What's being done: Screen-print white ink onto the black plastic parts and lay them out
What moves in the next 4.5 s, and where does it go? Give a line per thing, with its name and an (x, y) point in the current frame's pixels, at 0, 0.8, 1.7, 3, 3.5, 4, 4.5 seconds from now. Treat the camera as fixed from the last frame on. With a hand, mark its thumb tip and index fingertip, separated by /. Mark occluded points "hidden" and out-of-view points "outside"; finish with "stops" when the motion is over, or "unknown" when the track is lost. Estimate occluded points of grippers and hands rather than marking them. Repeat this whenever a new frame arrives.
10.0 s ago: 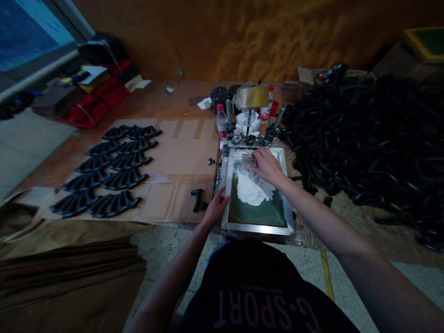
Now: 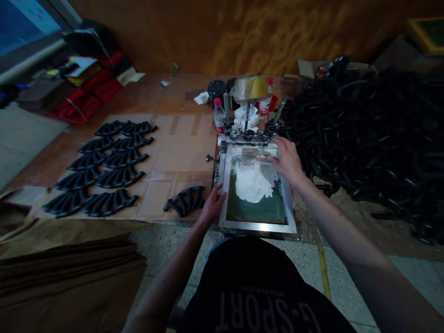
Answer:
aluminium screen-printing frame: (256, 186) (256, 186) (284, 149) (279, 149) (281, 165) (256, 187) (256, 189)
clear block squeegee: (249, 156) (249, 196) (243, 128) (243, 128) (243, 128) (241, 163) (245, 192)
black plastic handle 5: hidden hidden (248, 186) (167, 203) stops
left hand: (225, 193)/(222, 185) (225, 193)/(225, 188) (221, 163)/(230, 162) (179, 199)/(175, 204) (203, 152)/(224, 153) (225, 195)/(223, 186) (225, 195)/(223, 187)
right hand: (272, 157)/(272, 145) (256, 197)/(249, 196) (256, 188)/(259, 188) (265, 190)/(259, 183) (271, 180)/(267, 180) (248, 172)/(248, 169) (257, 195)/(248, 194)

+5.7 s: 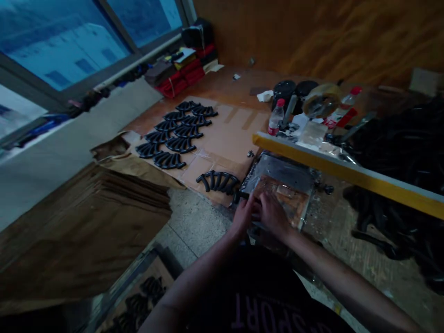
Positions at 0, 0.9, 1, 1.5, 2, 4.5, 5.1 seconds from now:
black plastic handle 2: (228, 182) (228, 182) (228, 182) (229, 177) (232, 138) (235, 110) (235, 110)
black plastic handle 3: (221, 180) (221, 180) (221, 180) (223, 173) (226, 132) (231, 109) (231, 109)
black plastic handle 4: (213, 179) (213, 179) (213, 179) (203, 152) (209, 112) (227, 108) (227, 108)
black plastic handle 5: (204, 181) (204, 181) (204, 181) (204, 162) (210, 120) (223, 108) (223, 108)
black plastic handle 6: (248, 197) (201, 168) (199, 168) (198, 168) (206, 125) (219, 109) (219, 109)
clear plastic bottle with red cap: (276, 117) (276, 117) (276, 117) (276, 117) (276, 117) (267, 115) (264, 154)
left hand: (253, 196)/(258, 204) (205, 172)/(200, 177) (205, 174)/(201, 175) (217, 183)/(217, 173) (222, 141)/(222, 134) (279, 115)/(273, 111) unknown
right hand: (256, 202)/(257, 202) (218, 186)/(220, 182) (218, 186)/(220, 183) (218, 185)/(221, 184) (223, 169)/(229, 163) unknown

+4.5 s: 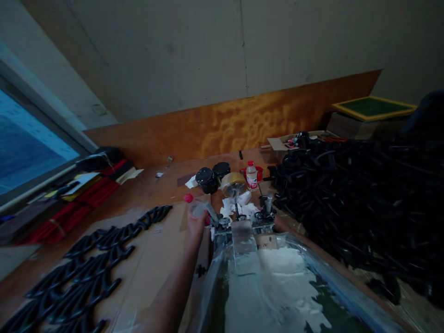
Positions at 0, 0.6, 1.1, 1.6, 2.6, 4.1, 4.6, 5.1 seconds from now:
clear plastic bottle with red cap: (197, 210) (213, 273) outside outside outside (203, 208) (206, 210) (206, 210)

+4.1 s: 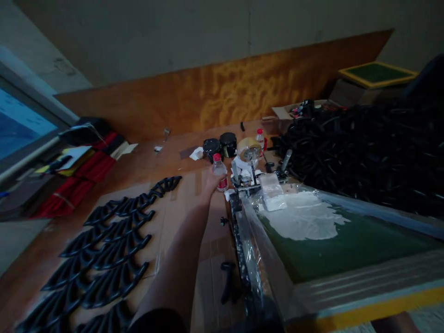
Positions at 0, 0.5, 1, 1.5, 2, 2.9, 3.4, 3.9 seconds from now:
black plastic handle 1: (227, 281) (227, 281) (228, 273) (226, 276) (254, 296) (262, 286) hidden hidden
white tissue: hidden hidden hidden (280, 264) (260, 269) (305, 311) (336, 259) (362, 217)
left hand: (225, 176)/(219, 168) (223, 189)/(214, 182) (230, 282)/(226, 277) (224, 286)/(224, 280) (260, 303)/(260, 291) (259, 303)/(259, 290) (283, 293)/(283, 291) unknown

